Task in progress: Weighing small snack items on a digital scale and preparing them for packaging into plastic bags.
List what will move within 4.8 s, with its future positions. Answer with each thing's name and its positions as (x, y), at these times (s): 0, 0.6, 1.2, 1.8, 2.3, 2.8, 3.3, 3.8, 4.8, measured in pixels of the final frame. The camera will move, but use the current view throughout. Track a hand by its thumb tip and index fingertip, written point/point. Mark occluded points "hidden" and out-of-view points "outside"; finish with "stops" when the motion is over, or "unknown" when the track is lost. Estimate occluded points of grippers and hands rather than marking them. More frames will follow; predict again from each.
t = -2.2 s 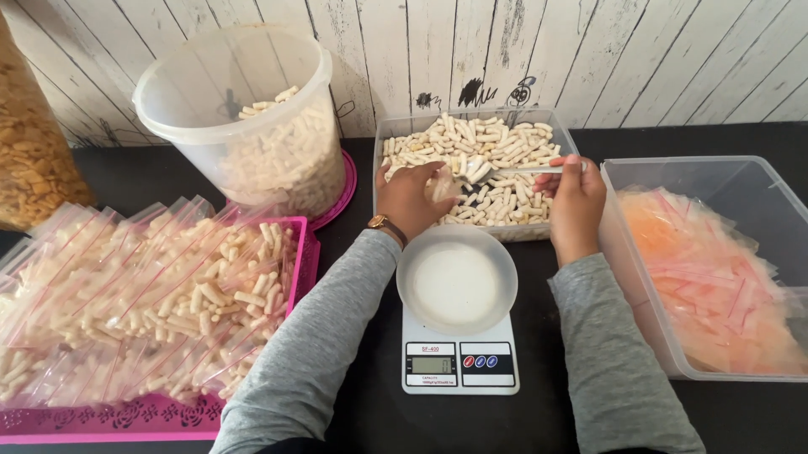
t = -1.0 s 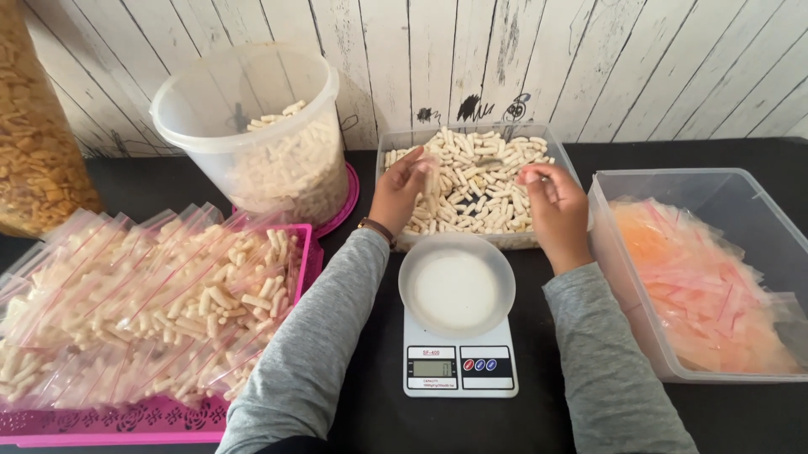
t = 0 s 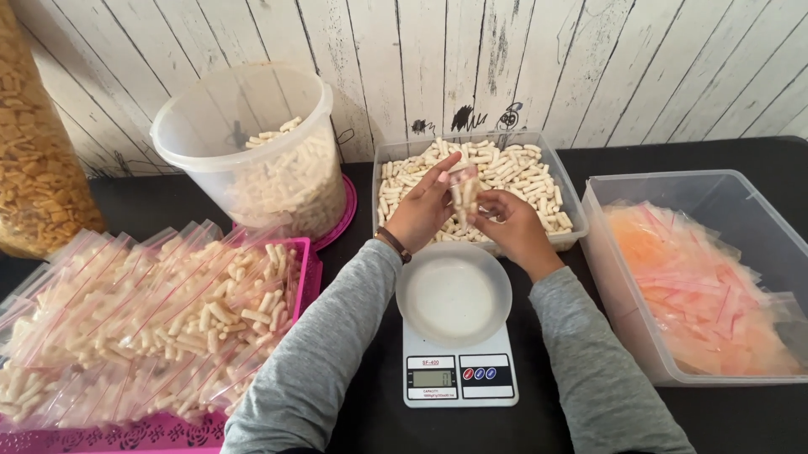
small clear zip bag of white snack sticks: (465, 194) (470, 198) (466, 198) (466, 212) (470, 219) (460, 213) (461, 223) (441, 202) (424, 206)
left hand: (445, 177)/(457, 155) (467, 194)/(469, 188) (457, 188)/(453, 185) (470, 226)/(468, 190) (463, 237)/(473, 197) (472, 240)/(469, 196) (471, 247)/(468, 201) (462, 219)/(443, 177) (444, 227)/(426, 187)
right hand: (467, 222)/(477, 192) (464, 225)/(481, 194) (480, 211)/(487, 190) (481, 208)/(482, 200) (485, 210)/(481, 199) (490, 207)/(487, 197) (474, 223)/(474, 223) (496, 207)/(492, 202) (523, 202)/(511, 208)

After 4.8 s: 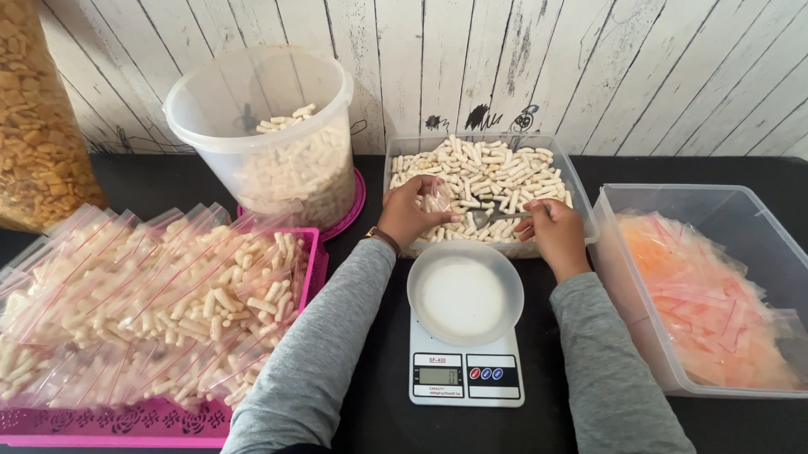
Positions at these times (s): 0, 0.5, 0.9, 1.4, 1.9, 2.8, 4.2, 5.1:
small clear zip bag of white snack sticks: (437, 201) (435, 200) (439, 199) (442, 192) (437, 194) (452, 204) (458, 222) (461, 213)
metal spoon: (508, 216) (514, 202) (506, 180) (492, 184) (513, 190) hidden hidden hidden
left hand: (456, 223)/(440, 182) (458, 220)/(437, 187) (464, 216)/(440, 189) (465, 213)/(437, 176) (460, 210)/(437, 174) (454, 208)/(451, 172) (449, 211)/(447, 212) (451, 199)/(451, 196)
right hand: (537, 203)/(523, 208) (561, 197)/(549, 199) (562, 174)/(553, 177) (545, 176)/(531, 180) (560, 191)/(550, 192) (463, 216)/(466, 195) (467, 210)/(466, 209) (474, 199)/(476, 193)

